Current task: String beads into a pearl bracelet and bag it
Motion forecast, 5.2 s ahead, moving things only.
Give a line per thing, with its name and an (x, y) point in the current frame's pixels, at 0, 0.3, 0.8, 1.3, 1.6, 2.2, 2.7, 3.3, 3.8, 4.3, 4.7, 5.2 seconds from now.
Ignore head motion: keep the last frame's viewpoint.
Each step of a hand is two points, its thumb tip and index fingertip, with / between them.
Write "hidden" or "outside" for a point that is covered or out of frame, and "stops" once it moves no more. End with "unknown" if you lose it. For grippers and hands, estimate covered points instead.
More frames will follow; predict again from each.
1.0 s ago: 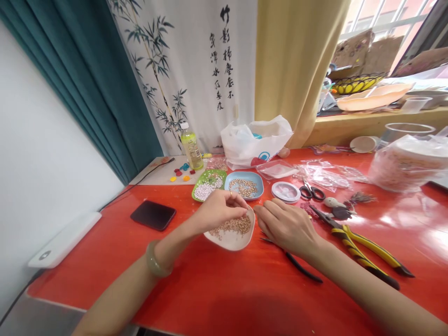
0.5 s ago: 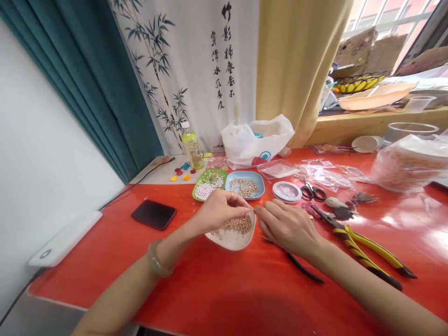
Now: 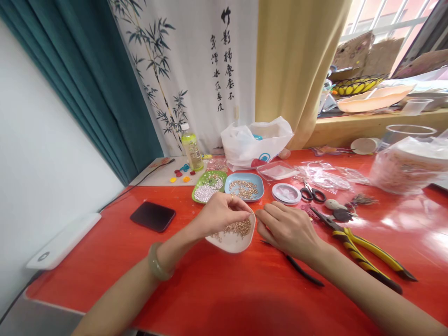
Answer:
right hand: (259, 215)/(264, 222) (260, 213)/(262, 219) (260, 213)/(261, 217) (260, 214)/(264, 222) (262, 215)/(265, 222) (261, 213)/(262, 222) (263, 213)/(263, 221) (261, 215)/(255, 212) (261, 216)/(257, 216) (263, 213)/(262, 216) (266, 215)/(265, 218) (264, 215)/(261, 214)

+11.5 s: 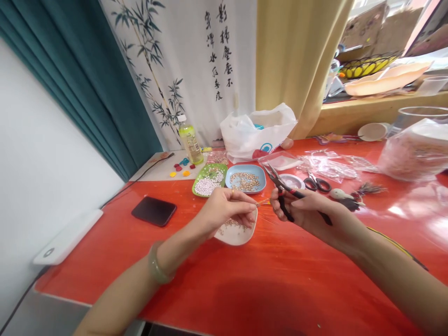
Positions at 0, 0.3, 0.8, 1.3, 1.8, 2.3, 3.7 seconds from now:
small black-handled pliers: (284, 189) (285, 188) (278, 215) (278, 211) (278, 210) (280, 211) (282, 200)
thin beading wire: (259, 203) (259, 201) (250, 190) (249, 187) (251, 187) (252, 188) (229, 171)
left hand: (257, 208)/(259, 206) (256, 205)/(259, 202) (248, 191)/(251, 189) (247, 190)/(250, 186) (248, 191)/(251, 188) (248, 194)/(251, 189) (227, 172)/(226, 171)
right hand: (290, 201)/(280, 196) (291, 202)/(276, 195) (279, 225)/(271, 220) (279, 221)/(272, 209) (280, 219)/(271, 209) (284, 219)/(274, 209) (284, 211)/(279, 212)

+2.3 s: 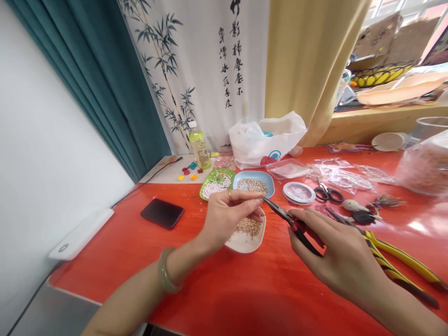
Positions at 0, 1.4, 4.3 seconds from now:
small black-handled pliers: (291, 220) (290, 211) (293, 243)
thin beading wire: (263, 196) (239, 178) (252, 200)
left hand: (259, 202)/(262, 197) (238, 179)/(236, 178) (252, 198)/(251, 199)
right hand: (295, 229)/(285, 219) (295, 221)/(290, 222) (363, 254)/(380, 260)

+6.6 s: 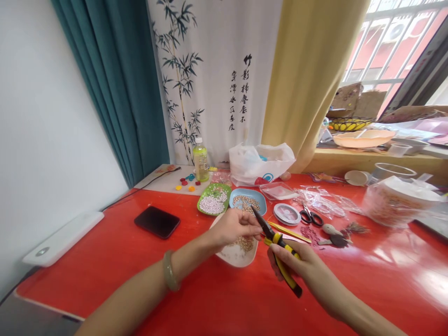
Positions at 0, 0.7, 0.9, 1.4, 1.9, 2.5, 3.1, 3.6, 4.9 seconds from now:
yellow and black pliers: (276, 243) (331, 248) (331, 255) stops
thin beading wire: (261, 231) (248, 200) (243, 179) (262, 160) (242, 212) (244, 222) (253, 226) (251, 222) (253, 203)
left hand: (267, 232)/(259, 233) (247, 197)/(243, 199) (242, 173)/(239, 175) (254, 151)/(253, 153) (228, 160)/(230, 158) (203, 159)/(203, 156) (211, 158)/(211, 157) (247, 181)/(245, 181) (242, 198)/(242, 199)
right hand: (268, 242)/(276, 265) (321, 253)/(325, 257) (330, 264)/(334, 269) (266, 230)/(262, 214) (253, 236)/(245, 237) (259, 231)/(249, 229) (257, 230)/(255, 239) (257, 226)/(251, 228) (254, 203)/(254, 206)

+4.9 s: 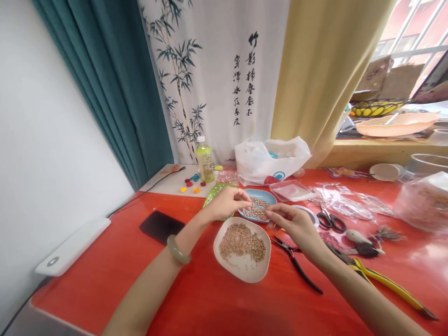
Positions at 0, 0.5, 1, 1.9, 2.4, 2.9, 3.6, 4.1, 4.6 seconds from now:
thin beading wire: (264, 211) (270, 202) (271, 210) (272, 227) (273, 221) (265, 225) (255, 234) (255, 240) (257, 240)
left hand: (251, 205)/(250, 205) (236, 197)/(238, 199) (230, 196)/(233, 197) (213, 196)/(219, 197) (219, 188)/(224, 188) unknown
right hand: (266, 212)/(265, 214) (272, 204)/(269, 207) (275, 215)/(273, 217) (279, 224)/(275, 226) (276, 225)/(272, 229) (269, 228)/(265, 235) (255, 235)/(258, 246) (256, 242)/(259, 252) (259, 244)/(261, 253)

